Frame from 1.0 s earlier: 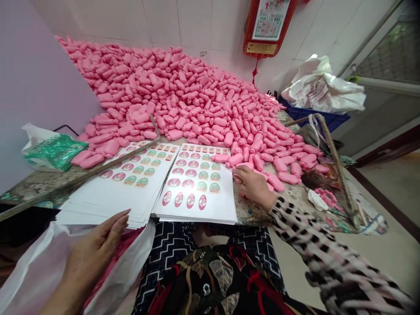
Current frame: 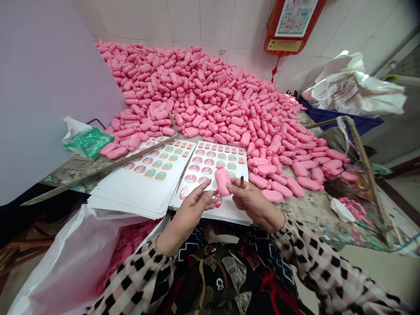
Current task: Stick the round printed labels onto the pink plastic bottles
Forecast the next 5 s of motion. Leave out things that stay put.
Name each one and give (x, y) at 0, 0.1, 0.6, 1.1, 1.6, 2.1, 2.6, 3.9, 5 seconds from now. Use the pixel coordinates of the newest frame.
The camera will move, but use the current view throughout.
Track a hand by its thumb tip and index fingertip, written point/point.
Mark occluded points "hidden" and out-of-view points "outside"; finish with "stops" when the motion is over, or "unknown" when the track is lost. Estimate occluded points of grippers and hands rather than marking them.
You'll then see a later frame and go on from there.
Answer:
pink plastic bottle: (223, 182) (213, 195) (215, 219) (218, 225) (219, 225) (219, 227) (220, 226) (218, 226) (208, 208)
oval pink printed label: (218, 200) (218, 200) (218, 200) (218, 200) (218, 200) (218, 200) (218, 200) (223, 193) (210, 207)
small metal blade tool: (241, 182) (232, 195) (228, 198) (225, 195) (225, 196) hidden hidden hidden hidden
left hand: (213, 192)/(213, 181) (216, 194)/(219, 186) (216, 222)/(219, 210) (215, 228)/(224, 209) (216, 229)/(225, 209) (216, 229)/(226, 209) (216, 228)/(225, 208) (217, 230)/(226, 209) (205, 186)/(221, 192)
right hand: (226, 185)/(223, 186) (218, 200)/(214, 199) (231, 197)/(228, 197) (227, 194)/(227, 195) (227, 195)/(228, 197) (227, 201)/(226, 203) (226, 196)/(226, 199) (227, 190)/(231, 193) (217, 203)/(221, 206)

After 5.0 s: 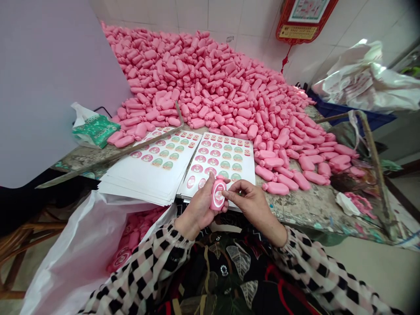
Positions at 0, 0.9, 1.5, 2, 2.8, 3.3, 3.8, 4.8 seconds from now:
pink plastic bottle: (277, 188) (273, 187) (214, 200) (205, 201) (215, 209) stops
oval pink printed label: (202, 184) (202, 184) (202, 184) (202, 184) (202, 184) (202, 184) (202, 184) (216, 177)
small metal blade tool: hidden hidden (225, 198) (222, 184) (220, 182) hidden hidden hidden
right hand: (226, 191)/(229, 195) (278, 194)/(273, 186) (215, 197)/(214, 191) (226, 184)/(224, 185) (222, 182)/(223, 183) (222, 185)/(223, 187) (222, 185)/(222, 189) (222, 177)/(227, 181)

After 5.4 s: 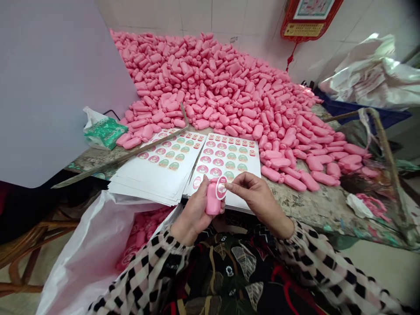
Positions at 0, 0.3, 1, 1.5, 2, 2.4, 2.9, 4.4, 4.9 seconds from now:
pink plastic bottle: (213, 199) (220, 194) (221, 198) (187, 210) hidden hidden hidden hidden hidden
pink plastic bottle: (270, 174) (270, 174) (270, 174) (270, 174) (269, 170) (223, 220) (207, 204) (212, 208) (212, 209)
oval pink printed label: (221, 187) (222, 194) (222, 197) (186, 211) hidden hidden hidden hidden hidden
small metal blade tool: hidden hidden hidden (252, 188) (245, 201) (236, 216) (219, 180) (215, 183) hidden
left hand: (208, 176)/(222, 182) (213, 173)/(230, 177) (222, 177)/(229, 180) (198, 202)/(198, 192) (152, 208)/(149, 198) (237, 234)/(234, 196) (210, 205)/(214, 200) (208, 210)/(216, 193) (209, 209)/(216, 192)
right hand: (229, 184)/(235, 187) (227, 190)/(235, 194) (228, 192)/(232, 197) (246, 188)/(249, 186) (275, 179)/(274, 172) (229, 225)/(219, 221) (220, 180)/(219, 180) (216, 184)/(217, 186) (215, 184)/(215, 187)

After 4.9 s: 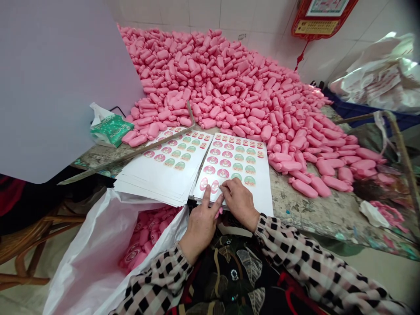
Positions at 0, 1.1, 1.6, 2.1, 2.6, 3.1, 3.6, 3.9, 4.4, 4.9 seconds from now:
right hand: (223, 186)/(223, 189) (224, 182)/(224, 183) (225, 181)/(225, 182) (225, 181)/(225, 184) (221, 179)/(221, 180) (222, 182)/(223, 183) (222, 184)/(222, 186) (220, 183)/(224, 187) (220, 184)/(223, 186) (223, 178)/(227, 182)

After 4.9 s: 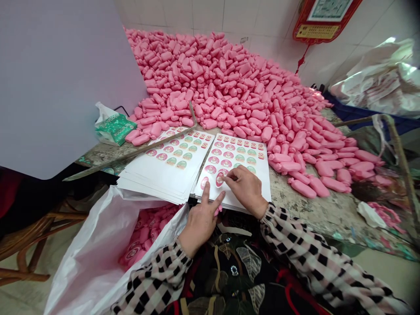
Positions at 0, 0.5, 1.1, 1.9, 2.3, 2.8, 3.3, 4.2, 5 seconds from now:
pink plastic bottle: (219, 210) (208, 210) (219, 196) (222, 195) (221, 198) (223, 213) hidden hidden hidden
pink plastic bottle: (302, 188) (302, 188) (302, 188) (302, 188) (302, 188) (302, 188) (301, 187) (194, 200) (208, 205)
oval pink printed label: (220, 179) (228, 180) (221, 196) (224, 195) (222, 196) (224, 212) hidden hidden hidden
small metal blade tool: hidden hidden hidden hidden hidden (235, 194) (229, 192) (221, 188) (212, 178)
left hand: (217, 210)/(225, 193) (207, 192)/(217, 194) (216, 174)/(230, 183) (218, 175)/(230, 188) (230, 208)/(225, 191) (234, 215)/(229, 202) (147, 214)/(144, 210) (207, 204)/(204, 193) (203, 209)/(210, 189)
right hand: (224, 177)/(228, 181) (234, 179)/(238, 180) (229, 193)/(233, 195) (229, 192)/(234, 194) (237, 190)/(240, 192) (228, 196)/(226, 193) (302, 193)/(302, 189) (223, 189)/(219, 188) (213, 177)/(214, 178)

